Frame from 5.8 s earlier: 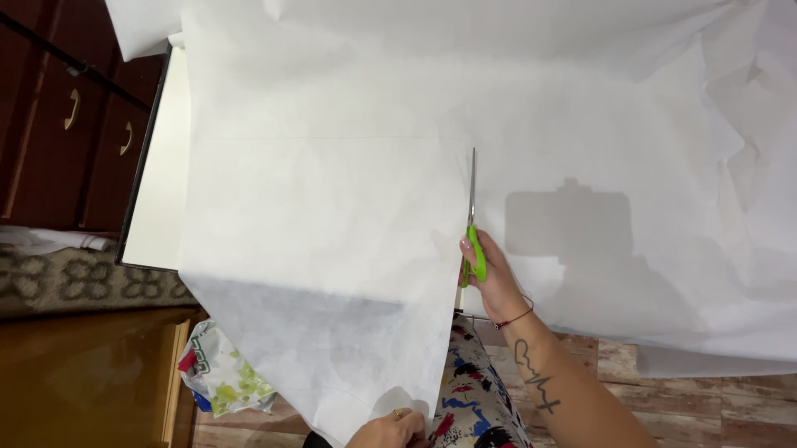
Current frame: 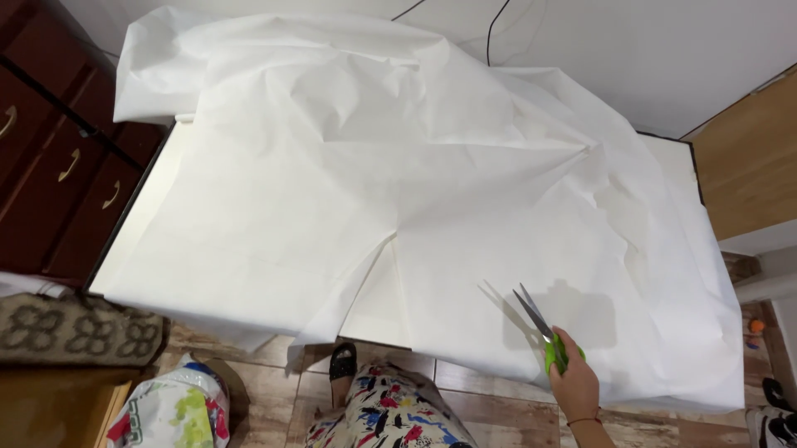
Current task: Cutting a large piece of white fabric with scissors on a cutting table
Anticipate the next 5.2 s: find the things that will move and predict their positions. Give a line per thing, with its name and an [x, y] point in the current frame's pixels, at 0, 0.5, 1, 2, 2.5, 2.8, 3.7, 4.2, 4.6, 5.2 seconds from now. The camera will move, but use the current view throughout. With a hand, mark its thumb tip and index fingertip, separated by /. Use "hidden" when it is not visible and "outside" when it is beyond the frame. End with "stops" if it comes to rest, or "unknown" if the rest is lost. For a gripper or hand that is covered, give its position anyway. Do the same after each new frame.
green-handled scissors: [548, 336] [544, 334] [575, 365] [588, 150] [611, 158] [606, 146] [439, 354] [414, 313] stops
large white fabric sheet: [417, 199] [417, 199] [417, 199] [403, 168] [402, 153] [392, 153] [399, 189] [402, 193] [397, 192] [391, 194]
right hand: [556, 366]/[555, 328] [553, 364]/[552, 328] [568, 389]/[582, 363] [571, 162]/[591, 154] [602, 170]/[623, 160] [594, 162]/[607, 150] [449, 367]/[428, 363] [408, 329]/[401, 325] stops

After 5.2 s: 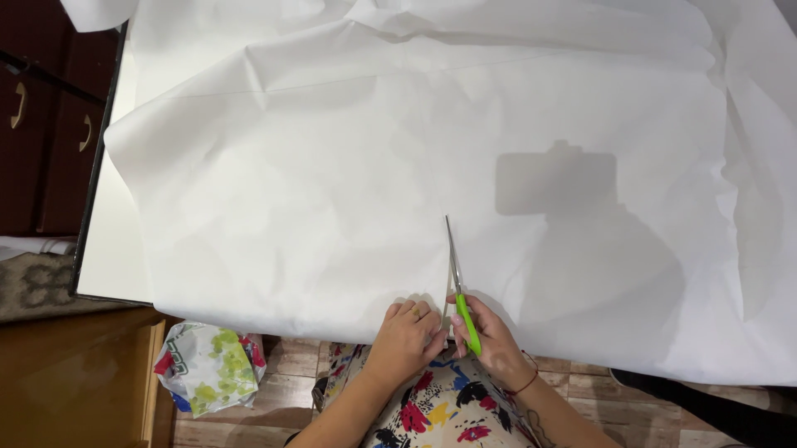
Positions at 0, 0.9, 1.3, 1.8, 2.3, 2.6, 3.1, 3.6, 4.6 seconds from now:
green-handled scissors: [460, 292] [455, 249] [454, 245] [450, 221] [446, 213] [445, 210] [440, 186] [437, 189] [429, 161]
large white fabric sheet: [436, 162] [431, 152] [430, 149] [430, 143] [427, 142] stops
left hand: [443, 331]/[433, 330] [444, 329]/[436, 327] [446, 330]/[437, 326] [447, 332]/[435, 331] [442, 332]/[432, 336] [443, 332]/[432, 339] [439, 344]/[428, 346] [437, 346]/[428, 349] [431, 351]/[432, 350]
right hand: [452, 318]/[444, 302] [449, 271]/[442, 266] [445, 267]/[441, 262] [443, 241]/[445, 254] [439, 233]/[441, 244] [437, 231]/[436, 236] [432, 203]/[439, 219] [428, 207]/[434, 219] [422, 179]/[428, 193]

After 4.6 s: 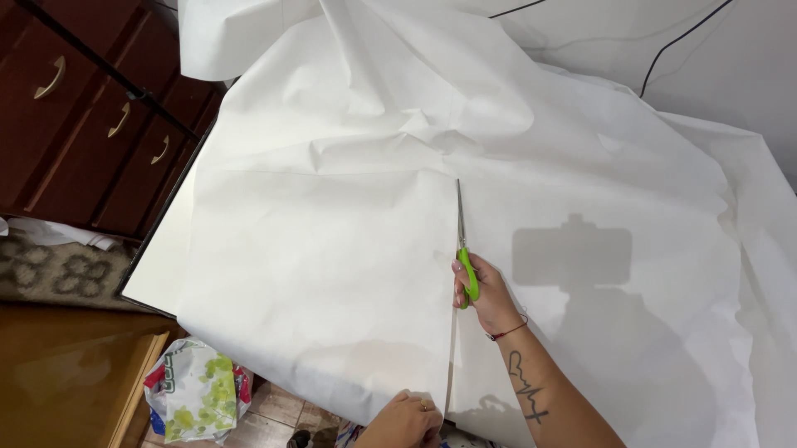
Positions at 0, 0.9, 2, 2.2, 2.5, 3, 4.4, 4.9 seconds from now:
green-handled scissors: [462, 248] [460, 238] [672, 355] [652, 244] [678, 270] [568, 256] [437, 380] [442, 374]
large white fabric sheet: [455, 224] [452, 226] [466, 234] [458, 225] [445, 232] [448, 252] [430, 280] [421, 264]
left hand: [427, 433]/[427, 432] outside [344, 276]/[347, 252] [320, 233]/[299, 203] [277, 280]/[244, 261] [400, 347]/[387, 305] [427, 440]/[429, 436] [394, 389]/[391, 368]
right hand: [452, 262]/[456, 276] [451, 251]/[456, 264] [657, 369]/[685, 350] [651, 274]/[665, 246] [676, 295]/[687, 267] [577, 273]/[576, 244] [438, 408]/[425, 390] [436, 404]/[433, 378]

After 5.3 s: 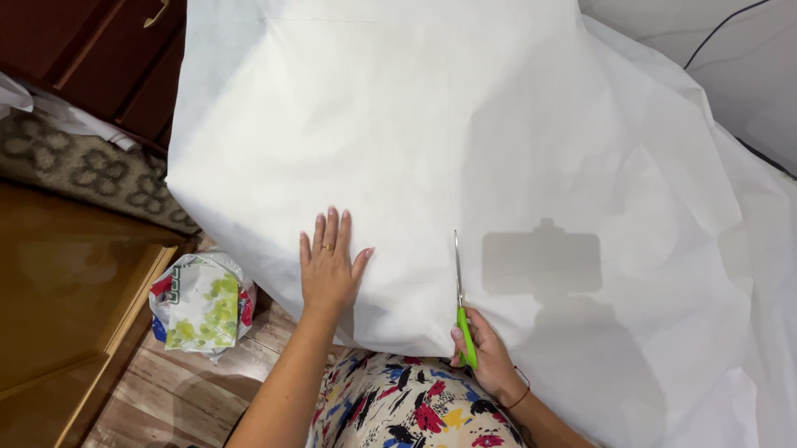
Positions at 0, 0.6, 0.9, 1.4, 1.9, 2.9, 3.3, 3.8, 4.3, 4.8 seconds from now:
green-handled scissors: [461, 306] [460, 308] [460, 292] [458, 277] [458, 277] [457, 247] [455, 247] [456, 218] [456, 221] [445, 225]
large white fabric sheet: [467, 193] [465, 199] [466, 196] [464, 191] [465, 190] [461, 179] [460, 179] [454, 166] [454, 162] [445, 154]
left hand: [370, 250]/[345, 212] [368, 250]/[344, 213] [367, 251]/[343, 214] [367, 251]/[344, 215] [368, 251]/[344, 214] [368, 253]/[345, 215] [368, 252]/[344, 215] [371, 252]/[350, 216] [367, 251]/[344, 216] [332, 166]/[308, 137]
right hand: [453, 331]/[453, 308] [451, 335]/[453, 307] [454, 318]/[448, 299] [452, 300]/[445, 286] [449, 300]/[445, 284] [448, 268]/[445, 263] [447, 267]/[445, 267] [453, 235]/[446, 236] [448, 238]/[447, 233] [437, 243]/[436, 247]

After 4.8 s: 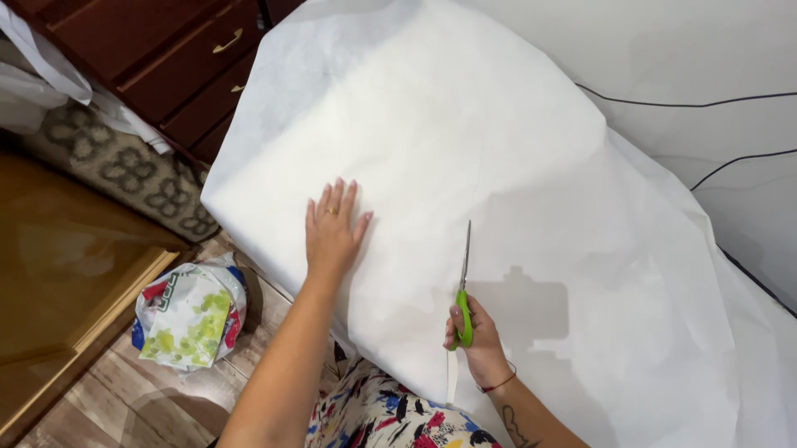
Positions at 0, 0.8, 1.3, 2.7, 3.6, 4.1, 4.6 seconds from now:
green-handled scissors: [462, 290] [459, 266] [460, 263] [464, 240] [469, 212] [471, 195] [471, 184]
large white fabric sheet: [473, 224] [466, 215] [465, 212] [458, 210] [456, 204] stops
left hand: [368, 215]/[351, 184] [312, 193]/[295, 162] stops
right hand: [452, 306]/[449, 309] [454, 283]/[446, 289] [454, 279]/[448, 286] [456, 255]/[452, 252] [462, 225]/[456, 229] [463, 209]/[458, 214] [464, 194]/[458, 203]

